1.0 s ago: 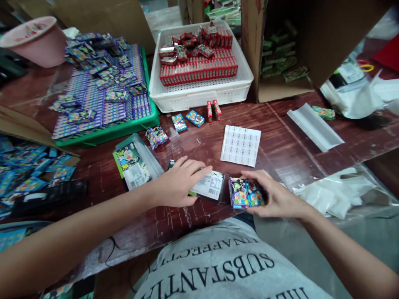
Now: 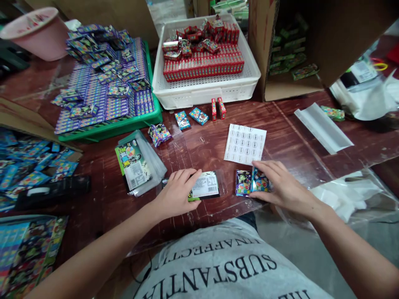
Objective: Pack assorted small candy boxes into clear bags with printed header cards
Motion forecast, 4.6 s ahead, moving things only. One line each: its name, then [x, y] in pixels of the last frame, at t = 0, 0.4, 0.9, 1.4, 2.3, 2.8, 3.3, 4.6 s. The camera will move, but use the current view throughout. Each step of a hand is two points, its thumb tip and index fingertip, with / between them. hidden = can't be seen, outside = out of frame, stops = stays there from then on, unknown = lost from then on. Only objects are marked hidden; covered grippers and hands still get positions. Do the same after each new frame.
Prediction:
clear bag with green printed card: [193, 186] [195, 188] [198, 193] [198, 193] [201, 186] [201, 181] stops
small blue candy box: [260, 180] [230, 186] [229, 198] [228, 192] [230, 187] hidden hidden hidden
red candy box: [214, 108] [214, 108] [214, 108] [214, 108] [214, 108] [214, 108] [214, 106] [262, 186]
green candy box: [305, 71] [305, 71] [305, 71] [305, 71] [305, 71] [305, 71] [304, 68] [275, 188]
left hand: [197, 199]/[203, 172] [198, 203]/[204, 175] [201, 207]/[212, 181] [202, 206]/[210, 179] [205, 201]/[214, 173] [209, 145]/[212, 129] [217, 117]/[218, 103] [258, 201]/[266, 162]
right hand: [252, 194]/[250, 162] [223, 203]/[219, 172] [221, 194]/[218, 172] [232, 204]/[224, 177] [233, 202]/[226, 177] [271, 112]/[275, 102] [283, 72]/[302, 63] [268, 199]/[265, 166]

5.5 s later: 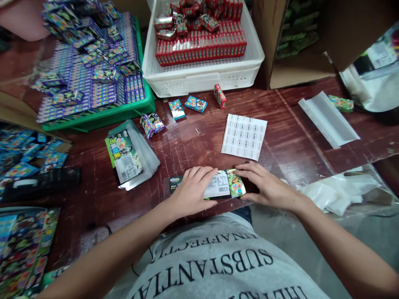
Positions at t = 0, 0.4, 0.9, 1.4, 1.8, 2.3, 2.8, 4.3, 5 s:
clear bag with green printed card: [199, 185] [195, 179] [194, 184] [183, 185] [181, 185] [178, 186] [194, 180] [188, 184] [174, 166]
green candy box: [236, 183] [227, 176] hidden hidden hidden hidden hidden hidden hidden
white sticker sheet: [244, 137] [244, 137] [244, 137] [244, 137] [244, 137] [244, 137] [238, 136] [221, 134] [221, 134]
left hand: [216, 202]/[220, 171] [211, 196]/[212, 164] [190, 167]/[186, 150] [168, 159]/[172, 160] [167, 159]/[170, 158] [167, 158]/[170, 160] [197, 153]/[197, 155] [190, 160]/[192, 156] [155, 185]/[147, 171]
right hand: [243, 198]/[233, 172] [234, 191]/[222, 166] [205, 162]/[203, 154] [189, 163]/[189, 152] [189, 162]/[187, 157] [180, 156]/[184, 158] [225, 121]/[221, 119] [197, 157]/[186, 135] [194, 146]/[204, 125]

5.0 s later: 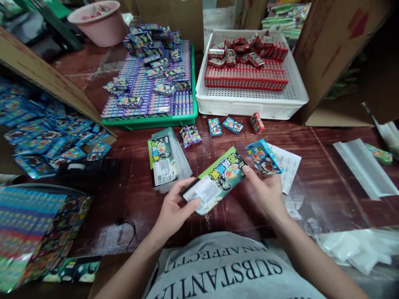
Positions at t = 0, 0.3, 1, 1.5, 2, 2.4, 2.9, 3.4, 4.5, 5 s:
clear bag with green printed card: [216, 180] [220, 201] [217, 200] [219, 198] [224, 202] [223, 202] [223, 205] [221, 210] [217, 214] [219, 214]
flat blue candy packet: [263, 158] [240, 159] [228, 164] [220, 161] [224, 158] [228, 156] [226, 172] [224, 183] [219, 186] hidden
left hand: [199, 196]/[192, 180] [215, 202]/[208, 177] [213, 199]/[203, 169] [216, 197]/[203, 167] [218, 205]/[206, 172] [218, 205]/[205, 171] [218, 209]/[208, 173] [215, 205]/[212, 181] [213, 192]/[214, 186] [215, 189]/[216, 186]
right hand: [244, 168]/[255, 151] [238, 172]/[241, 154] [234, 168]/[239, 146] [226, 162]/[232, 138] unknown

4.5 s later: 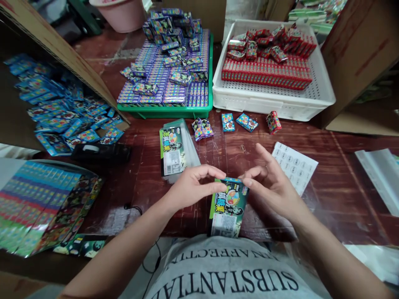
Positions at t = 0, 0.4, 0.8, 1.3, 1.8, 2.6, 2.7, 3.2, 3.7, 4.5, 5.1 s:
clear bag with green printed card: [228, 208] [230, 208] [209, 212] [87, 204] [41, 219] [86, 226] [101, 207] [74, 142] outside outside hidden
green printed display box with lid: [45, 206] [45, 206] [45, 206] [45, 206] [45, 206] [64, 204] [67, 203] [98, 204] [86, 212] [88, 214] [91, 217]
left hand: [226, 185]/[225, 180] [227, 183]/[227, 180] [203, 192]/[206, 176] [110, 211]/[80, 192] [55, 227]/[38, 210] [10, 196]/outside [19, 187]/[3, 194] [53, 181]/[56, 193] [52, 218]/[47, 209] outside [27, 234]/[19, 225]
right hand: [247, 181]/[258, 144] [237, 183]/[239, 179] unknown

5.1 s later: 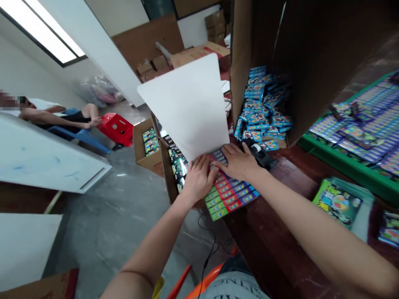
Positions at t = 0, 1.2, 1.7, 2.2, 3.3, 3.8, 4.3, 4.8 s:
green printed display box with lid: [224, 184] [221, 176] [220, 171] [221, 170] [223, 166] stops
left hand: [216, 173]/[212, 161] [222, 203]/[223, 172] [217, 196]/[225, 174] [224, 195]/[228, 175] [221, 193]/[229, 177] [222, 192]/[229, 176] [224, 194]/[229, 178] [221, 194]/[231, 179]
right hand: [216, 163]/[221, 150] [250, 200]/[235, 171] [249, 186]/[237, 176] [256, 182]/[240, 175] [254, 183]/[239, 178] [263, 178]/[240, 176] [262, 179]/[239, 177] [258, 184]/[240, 180]

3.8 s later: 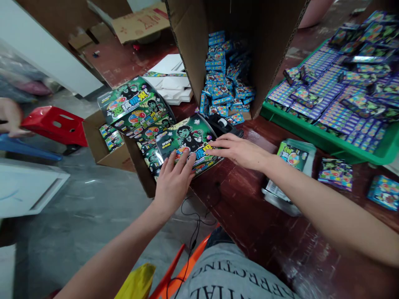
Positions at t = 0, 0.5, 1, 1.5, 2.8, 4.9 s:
green printed display box with lid: [188, 147] [187, 149] [187, 147] [189, 148] [188, 149] [201, 155]
left hand: [191, 173]/[195, 156] [194, 176]/[196, 158] [191, 176]/[197, 159] [203, 178]/[199, 159] [200, 171]/[197, 161] [212, 168]/[204, 155]
right hand: [228, 152]/[205, 154] [227, 153]/[206, 155] [224, 159]/[206, 157] [234, 127]/[232, 121] [237, 138]/[240, 140] [215, 166]/[219, 162]

